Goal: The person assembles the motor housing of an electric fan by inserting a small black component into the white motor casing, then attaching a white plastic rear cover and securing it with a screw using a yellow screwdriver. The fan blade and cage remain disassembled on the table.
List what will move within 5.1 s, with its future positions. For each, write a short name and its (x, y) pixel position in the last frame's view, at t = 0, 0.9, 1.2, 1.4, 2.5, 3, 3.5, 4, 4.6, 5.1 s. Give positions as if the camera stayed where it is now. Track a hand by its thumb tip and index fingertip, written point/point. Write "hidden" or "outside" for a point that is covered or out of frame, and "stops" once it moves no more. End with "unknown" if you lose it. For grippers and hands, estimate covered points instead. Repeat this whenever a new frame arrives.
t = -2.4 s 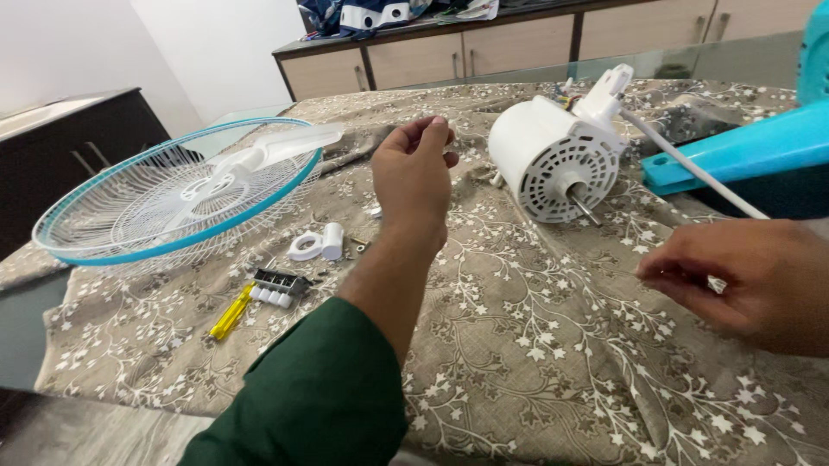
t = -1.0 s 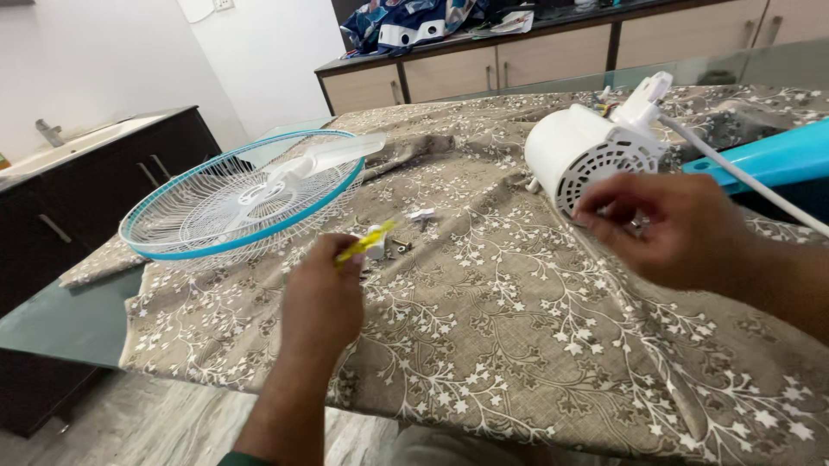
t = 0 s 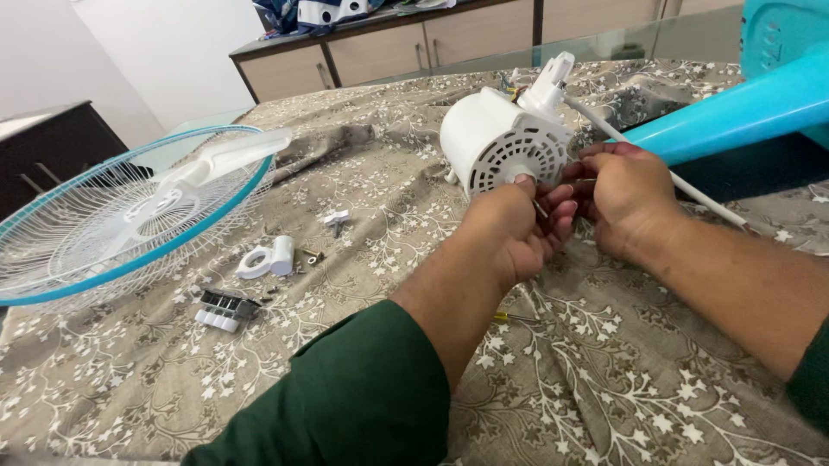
white fan motor housing: (505, 145) (483, 137) (466, 141) (462, 140) (490, 141) (485, 133) (481, 139) (488, 137) (481, 117) (468, 141)
left hand: (526, 174)/(561, 187) (508, 156)/(536, 160) (491, 142)/(506, 169) (494, 155)/(500, 170) (509, 161)/(510, 179) (489, 135)/(488, 158) (517, 155)/(526, 193) (520, 157)/(529, 188) (487, 132)/(494, 153) (492, 144)/(498, 159)
right hand: (592, 156)/(585, 154) (532, 181)/(518, 93) (525, 184)/(497, 89) (513, 189)/(489, 88) (550, 112)/(517, 82) (522, 141)/(521, 80) (509, 143)/(525, 87) (509, 131)/(526, 82) (526, 120)/(534, 95) (524, 199)/(504, 87)

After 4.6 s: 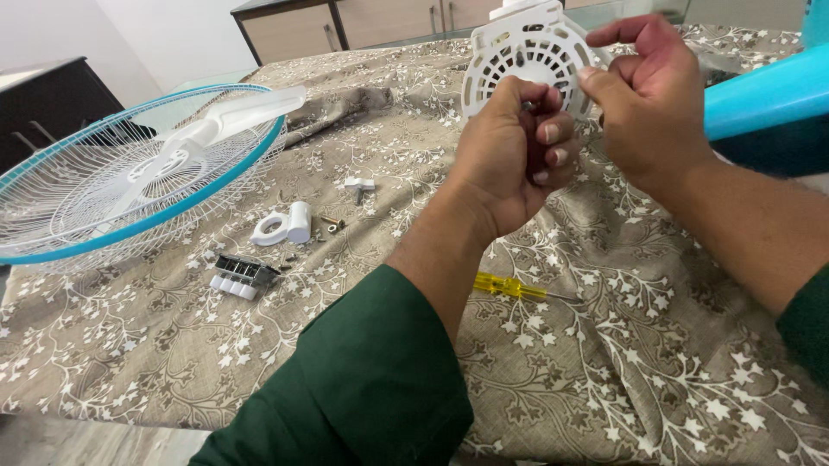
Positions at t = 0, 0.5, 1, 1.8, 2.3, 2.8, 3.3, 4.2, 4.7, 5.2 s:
white fan motor housing: (528, 70) (509, 99) (513, 106) (496, 117) (498, 130) (503, 126) (523, 111) (519, 104) stops
left hand: (540, 85)/(547, 108) (542, 100)/(549, 117) (551, 108)/(567, 130) (559, 115)/(574, 138) (513, 149)/(558, 137) (522, 139)/(557, 150) (548, 149)/(546, 166) (528, 120)/(536, 143) (529, 119)/(546, 135) (529, 125)/(512, 153)
right hand: (583, 73)/(595, 44) (566, 167)/(558, 35) (556, 169)/(582, 73) (563, 160)/(543, 58) (567, 134)/(550, 97) (564, 90)/(573, 57) (544, 131)/(573, 77) (572, 97)/(597, 109) (575, 96)/(588, 108) (562, 113)/(574, 145)

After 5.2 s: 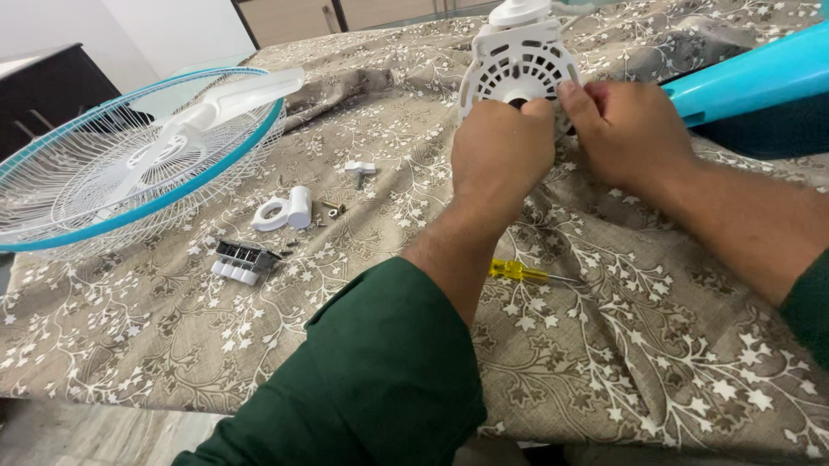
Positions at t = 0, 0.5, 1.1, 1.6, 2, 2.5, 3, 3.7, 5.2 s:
left hand: (532, 103)/(514, 133) (533, 94)/(538, 128) (537, 95)/(535, 131) (535, 94)/(533, 128) (537, 94)/(528, 131) (536, 97)/(542, 136) (528, 95)/(541, 130) (538, 93)/(525, 129) (537, 81)/(547, 116)
right hand: (567, 89)/(579, 124) (571, 85)/(582, 120) (574, 82)/(589, 122) (575, 85)/(585, 118) (580, 82)/(586, 120) (614, 47)/(615, 62) (612, 96)/(602, 82) (575, 51)/(581, 36) (561, 68)/(592, 37)

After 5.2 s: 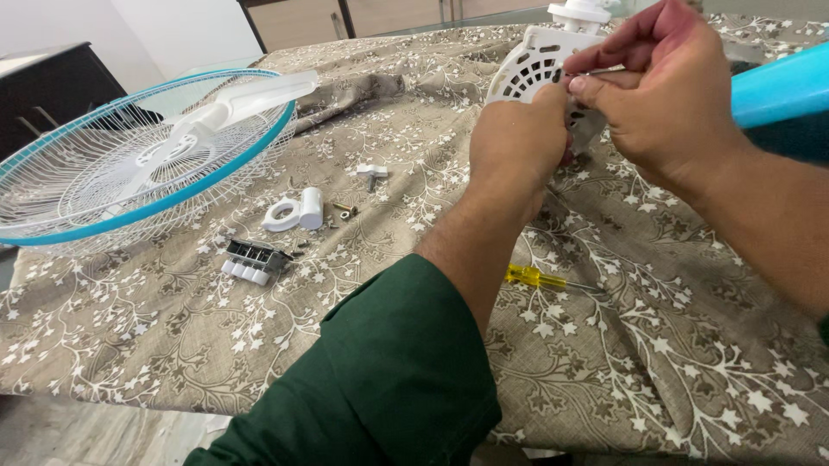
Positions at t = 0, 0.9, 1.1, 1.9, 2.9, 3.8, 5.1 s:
left hand: (557, 88)/(565, 123) (551, 90)/(562, 118) (551, 89)/(563, 119) (558, 91)/(561, 122) (573, 95)/(555, 135) (572, 93)/(554, 138) (567, 92)/(563, 126)
right hand: (582, 75)/(616, 44) (586, 74)/(603, 61) (582, 76)/(603, 54) (559, 85)/(591, 62) (570, 83)/(606, 66) (571, 80)/(608, 74) (581, 78)/(631, 46)

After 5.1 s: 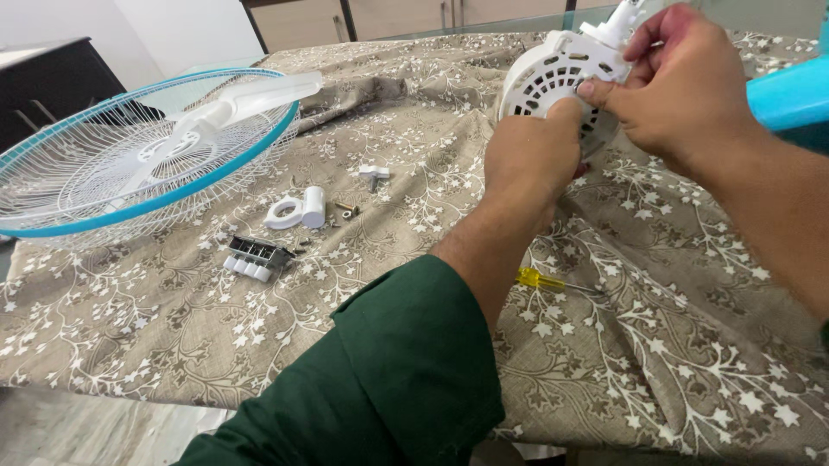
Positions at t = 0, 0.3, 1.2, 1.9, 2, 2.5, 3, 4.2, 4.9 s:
yellow screwdriver: (545, 282) (545, 282) (554, 281) (719, 124) (697, 132) (672, 77) (621, 108) (623, 131) (618, 128)
white fan motor housing: (562, 91) (567, 94) (559, 94) (564, 92) (561, 93) (559, 84) (560, 71) stops
right hand: (584, 90)/(633, 61) (611, 109)/(648, 88) (584, 292)/(593, 287) (648, 174)/(641, 174) (657, 156)/(632, 157) (706, 42)/(677, 88) (638, 121)/(644, 125) (631, 106)/(606, 129) (609, 108)/(611, 129)

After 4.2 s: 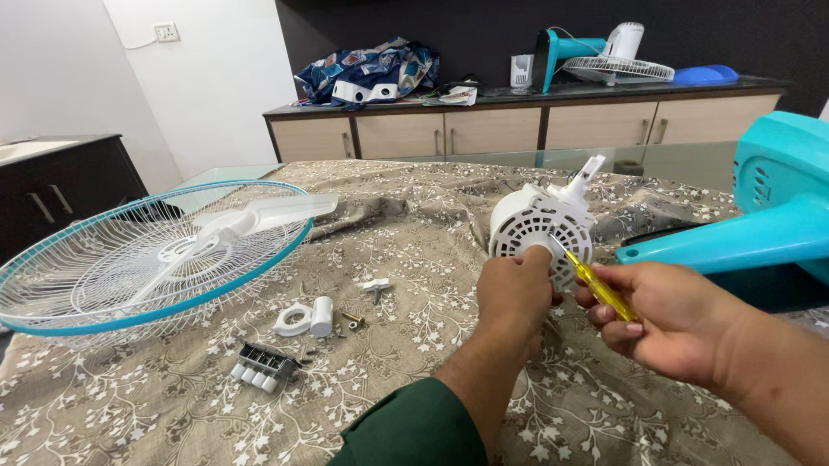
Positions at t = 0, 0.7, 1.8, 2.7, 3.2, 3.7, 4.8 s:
left hand: (541, 253)/(553, 271) (542, 254)/(555, 275) (548, 255)/(559, 281) (552, 259)/(559, 290) stops
right hand: (598, 264)/(580, 279) (581, 261)/(583, 279) (584, 252)/(577, 268) (579, 265)/(578, 280) stops

